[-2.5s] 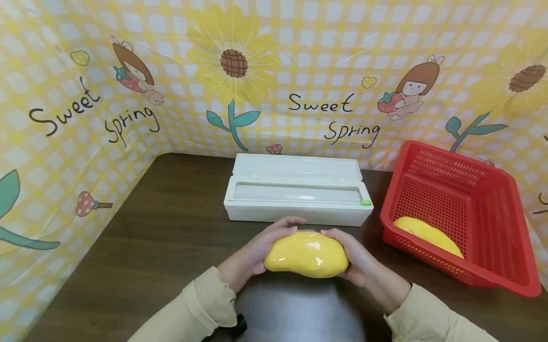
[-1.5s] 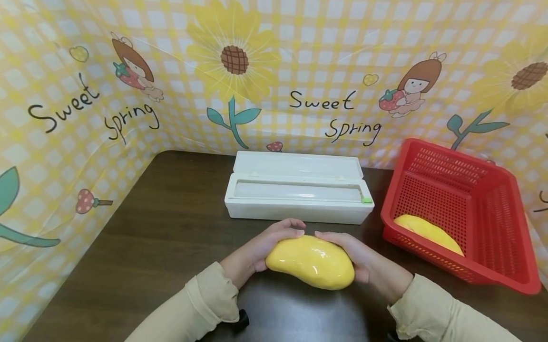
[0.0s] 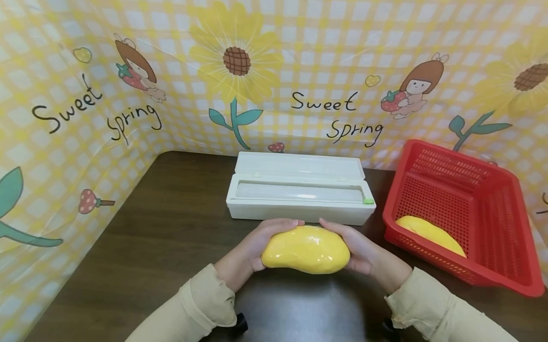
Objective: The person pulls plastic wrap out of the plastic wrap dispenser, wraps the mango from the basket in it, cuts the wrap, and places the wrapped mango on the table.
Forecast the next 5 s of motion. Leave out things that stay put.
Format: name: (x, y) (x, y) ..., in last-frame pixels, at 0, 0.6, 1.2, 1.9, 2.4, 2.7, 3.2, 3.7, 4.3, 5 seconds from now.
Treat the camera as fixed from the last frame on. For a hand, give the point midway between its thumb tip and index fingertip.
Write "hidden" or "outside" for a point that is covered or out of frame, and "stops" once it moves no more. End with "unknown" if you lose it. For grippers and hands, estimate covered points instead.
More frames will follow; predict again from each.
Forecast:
yellow mango in plastic wrap: (307, 250) (308, 249) (305, 244) (299, 234) (305, 237) (308, 239) (311, 238) (309, 243) (307, 242) (309, 251)
left hand: (294, 224) (291, 221) (284, 219) (277, 215) (279, 211) (278, 212) (276, 226) (277, 221) (274, 219) (281, 227)
right hand: (305, 227) (304, 230) (305, 227) (313, 223) (312, 218) (318, 222) (320, 222) (319, 226) (318, 225) (319, 235)

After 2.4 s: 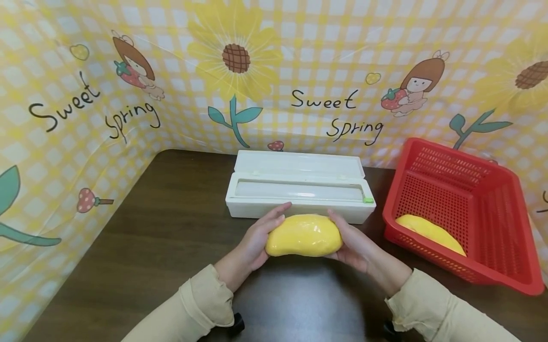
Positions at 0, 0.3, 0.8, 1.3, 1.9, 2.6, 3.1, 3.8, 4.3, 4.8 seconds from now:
yellow mango in plastic wrap: (305, 236) (308, 238) (311, 237) (308, 242) (307, 241) (309, 250) (302, 241) (305, 238) (300, 235) (303, 239)
left hand: (279, 210) (277, 211) (275, 225) (277, 220) (274, 218) (281, 226) (273, 221) (276, 220) (269, 217) (273, 220)
right hand: (312, 217) (318, 220) (320, 221) (318, 225) (318, 224) (319, 234) (317, 223) (319, 223) (317, 224) (317, 228)

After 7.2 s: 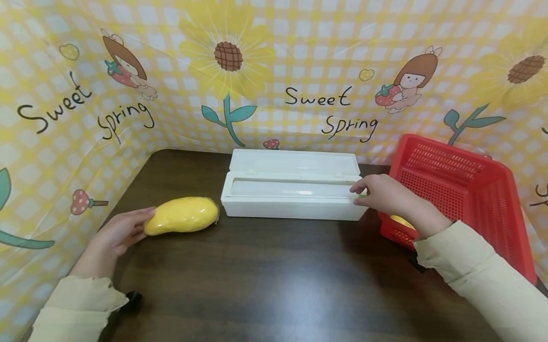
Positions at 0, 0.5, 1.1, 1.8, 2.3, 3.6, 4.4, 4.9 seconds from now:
clear plastic wrap sheet: hidden hidden hidden (295, 195) (295, 194) (294, 190) (299, 177) (299, 173)
left hand: (154, 208) (153, 207) (151, 182) (235, 190) (231, 194) (230, 188) (232, 174) (230, 168)
right hand: (342, 197) (343, 197) (340, 195) (340, 198) (341, 198) (340, 194) (346, 177) (350, 171)

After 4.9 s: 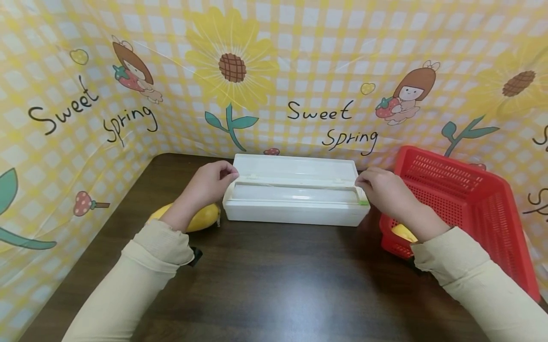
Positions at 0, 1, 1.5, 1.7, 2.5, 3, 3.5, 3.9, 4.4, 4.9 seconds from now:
clear plastic wrap sheet: (297, 183) (297, 176) (298, 174) (299, 173) (299, 171) (301, 171) (304, 187) (301, 220) (301, 255) (298, 254)
left hand: (229, 175) (221, 161) (218, 153) (218, 150) (213, 146) (211, 146) (207, 174) (204, 234) (219, 289) (227, 285)
right hand: (347, 184) (357, 171) (364, 163) (367, 161) (374, 152) (381, 151) (389, 181) (392, 244) (364, 296) (349, 292)

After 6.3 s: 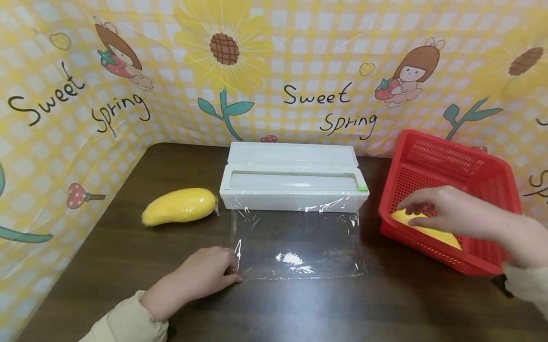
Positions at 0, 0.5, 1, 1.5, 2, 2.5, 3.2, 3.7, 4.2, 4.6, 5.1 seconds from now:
yellow mango: (426, 229) (431, 225) (434, 221) (438, 218) (409, 210) (303, 237) (288, 239) (287, 243) (288, 241) (291, 239) (292, 235)
clear plastic wrap sheet: (297, 242) (297, 243) (296, 243) (294, 242) (295, 243) (295, 244) (293, 245) (294, 244) (302, 238) (306, 237) (308, 236)
left hand: (228, 279) (226, 279) (225, 279) (223, 282) (222, 281) (224, 280) (223, 279) (224, 276) (251, 234) (266, 226) (267, 224)

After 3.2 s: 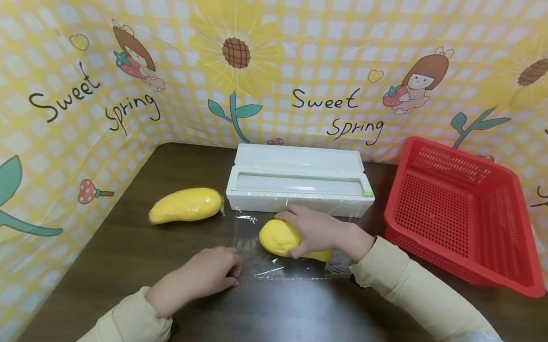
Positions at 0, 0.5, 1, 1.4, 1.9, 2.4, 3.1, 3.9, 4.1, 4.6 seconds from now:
clear plastic wrap sheet: (298, 247) (299, 247) (308, 241) (311, 240) (313, 239) (311, 238) (302, 227) (303, 226) (302, 225) (301, 222)
left hand: (227, 279) (229, 275) (257, 235) (271, 228) (272, 225) (272, 225) (274, 227) (274, 223) (272, 228) (277, 231)
right hand: (272, 235) (273, 238) (274, 238) (277, 237) (342, 271) (347, 265) (302, 233) (308, 236) (307, 243) (307, 235)

